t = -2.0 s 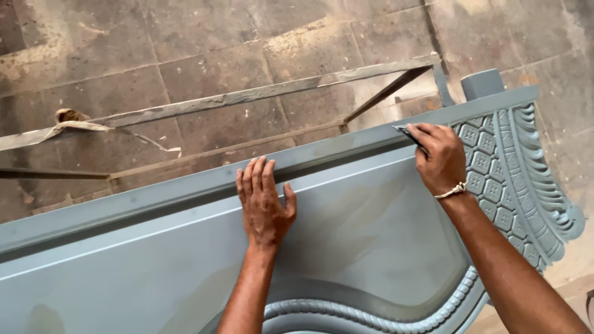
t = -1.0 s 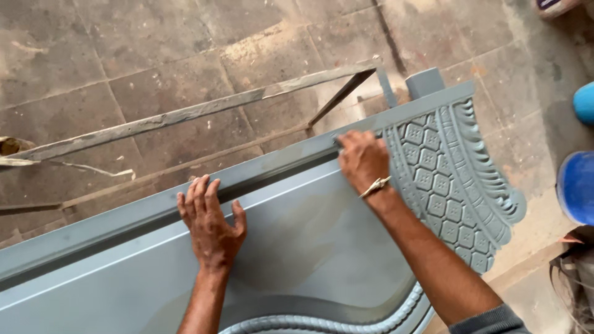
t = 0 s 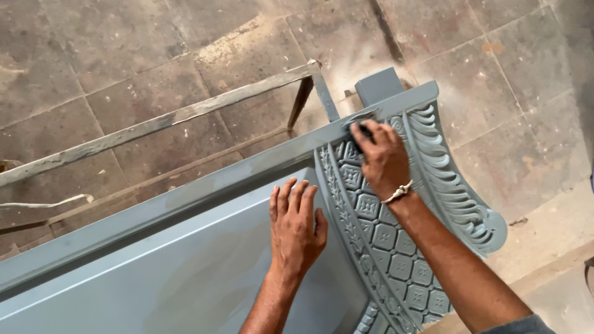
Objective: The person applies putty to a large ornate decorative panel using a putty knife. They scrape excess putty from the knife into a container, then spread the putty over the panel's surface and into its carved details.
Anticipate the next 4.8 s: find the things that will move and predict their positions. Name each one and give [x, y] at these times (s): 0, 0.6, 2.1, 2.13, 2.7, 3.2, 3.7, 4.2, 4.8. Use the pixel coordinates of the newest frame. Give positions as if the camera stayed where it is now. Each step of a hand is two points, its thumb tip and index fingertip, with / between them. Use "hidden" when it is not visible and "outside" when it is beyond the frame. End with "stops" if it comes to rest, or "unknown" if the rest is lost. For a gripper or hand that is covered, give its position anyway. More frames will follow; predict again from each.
small putty knife with dark grip: [360, 133] [343, 133] [442, 116] [426, 121] [147, 249] [40, 287] [47, 266] outside outside
left hand: [316, 212]/[312, 187] [319, 219]/[316, 195] [376, 205]/[367, 175] [369, 210]/[360, 181] [83, 330]/[56, 315] outside outside outside outside
right hand: [367, 147]/[349, 116] [348, 135]/[344, 123] [443, 123]/[431, 108] [429, 129]/[418, 113] [161, 254]/[138, 240] [55, 287]/[19, 267] [37, 268]/[41, 250] outside outside

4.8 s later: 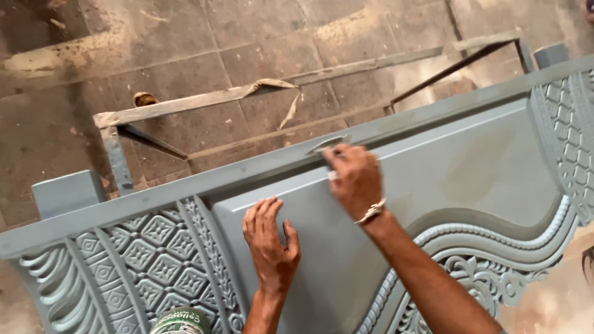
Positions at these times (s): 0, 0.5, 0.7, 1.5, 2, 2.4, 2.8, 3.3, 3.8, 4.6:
small putty knife with dark grip: [329, 159] [314, 168] [376, 148] [226, 201] [225, 184] [253, 198] [157, 208] [150, 231] [127, 244] [28, 274]
left hand: [285, 223]/[278, 202] [285, 244]/[276, 221] [268, 296]/[258, 267] [159, 235]/[141, 209] [162, 235]/[140, 207] [159, 238]/[138, 209] [68, 262]/[54, 229] [59, 261]/[52, 228] [20, 264]/outside outside
right hand: [329, 165]/[322, 139] [314, 163]/[307, 146] [368, 149]/[364, 133] [234, 205]/[221, 178] [224, 184]/[222, 163] [256, 210]/[239, 187] [170, 228]/[145, 198] [163, 241]/[142, 208] [130, 250]/[130, 224] [48, 275]/[40, 247]

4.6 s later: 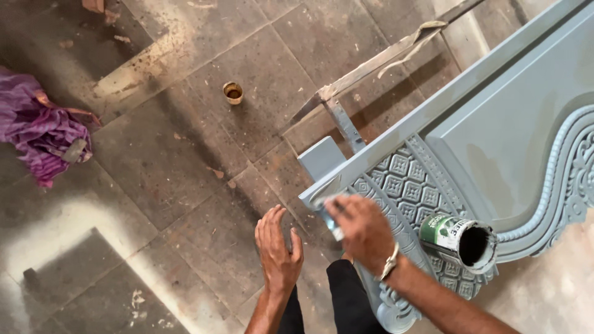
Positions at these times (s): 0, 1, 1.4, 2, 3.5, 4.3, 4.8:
small putty knife with dark grip: [329, 215] [389, 286] [409, 303] [532, 208] [474, 178] [454, 141] [430, 136]
left hand: [293, 225]/[281, 203] [308, 238]/[298, 213] [359, 245]/[362, 224] [399, 231]/[396, 212] [475, 232]/[464, 230] [468, 225]/[457, 225] [466, 222]/[454, 223]
right hand: [342, 212]/[328, 195] [393, 291]/[384, 287] [416, 312]/[406, 294] [535, 217]/[523, 202] [486, 171]/[468, 180] [462, 132]/[448, 145] [438, 125]/[422, 140]

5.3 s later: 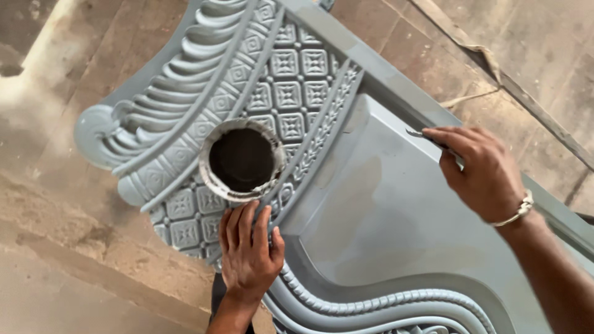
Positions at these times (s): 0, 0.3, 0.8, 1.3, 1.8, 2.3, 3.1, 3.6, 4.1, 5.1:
small putty knife with dark grip: [434, 142] [453, 160] [385, 134] [396, 131] [388, 126] [415, 143] [431, 184] [433, 174] [457, 190] [485, 202]
left hand: [275, 226]/[265, 207] [273, 229]/[264, 209] [343, 194]/[340, 163] [338, 185]/[333, 152] [339, 185]/[335, 153] [338, 188]/[335, 156] [334, 189]/[332, 160] [335, 190]/[332, 160] [333, 189]/[331, 161] [330, 189]/[328, 161]
right hand: [444, 151]/[428, 133] [454, 167]/[451, 149] [391, 155]/[395, 121] [396, 144]/[396, 122] [391, 140]/[387, 119] [421, 157]/[413, 137] [439, 201]/[437, 171] [440, 184]/[436, 167] [465, 201]/[459, 186] [483, 204]/[480, 185]

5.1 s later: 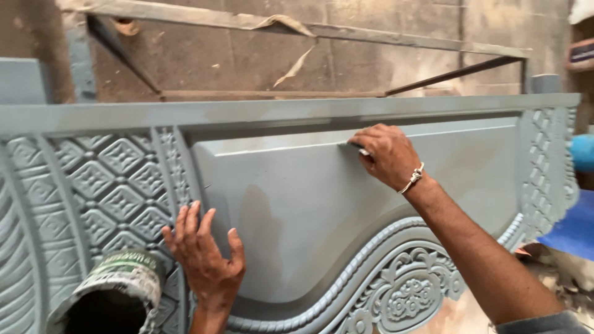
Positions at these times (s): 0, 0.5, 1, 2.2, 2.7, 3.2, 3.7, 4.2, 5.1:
small putty knife with dark grip: [359, 148] [380, 140] [390, 140] [418, 137] [421, 135] [440, 145] [450, 138] [464, 136] [466, 133]
left hand: [231, 231]/[210, 213] [232, 233]/[214, 216] [347, 177]/[342, 153] [350, 165]/[339, 142] [349, 165]/[340, 143] [350, 166]/[341, 145] [348, 170]/[340, 148] [347, 168]/[339, 146] [425, 154]/[422, 132]
right hand: [360, 151]/[348, 137] [382, 145]/[371, 133] [399, 142]/[384, 123] [423, 137]/[412, 129] [427, 138]/[418, 130] [450, 150]/[438, 134] [449, 143]/[441, 132] [466, 138]/[458, 127] [470, 137]/[462, 128]

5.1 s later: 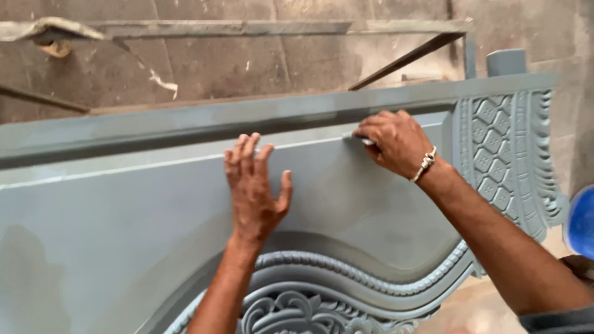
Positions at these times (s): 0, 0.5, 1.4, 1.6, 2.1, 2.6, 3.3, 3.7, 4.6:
small putty knife with dark grip: [361, 139] [391, 136] [408, 134] [429, 111] [441, 109] [489, 105] [457, 120] [479, 116] [460, 148]
left hand: [286, 172]/[268, 145] [331, 141]/[321, 115] [343, 125]/[326, 102] [346, 128]/[329, 100] [343, 130]/[326, 104] stops
right hand: [366, 144]/[355, 133] [395, 141]/[382, 128] [414, 135]/[402, 124] [430, 117]/[416, 103] [441, 115]/[431, 101] [479, 110]/[476, 98] [444, 118]/[450, 125] [468, 105]/[476, 116] [458, 144]/[462, 155]

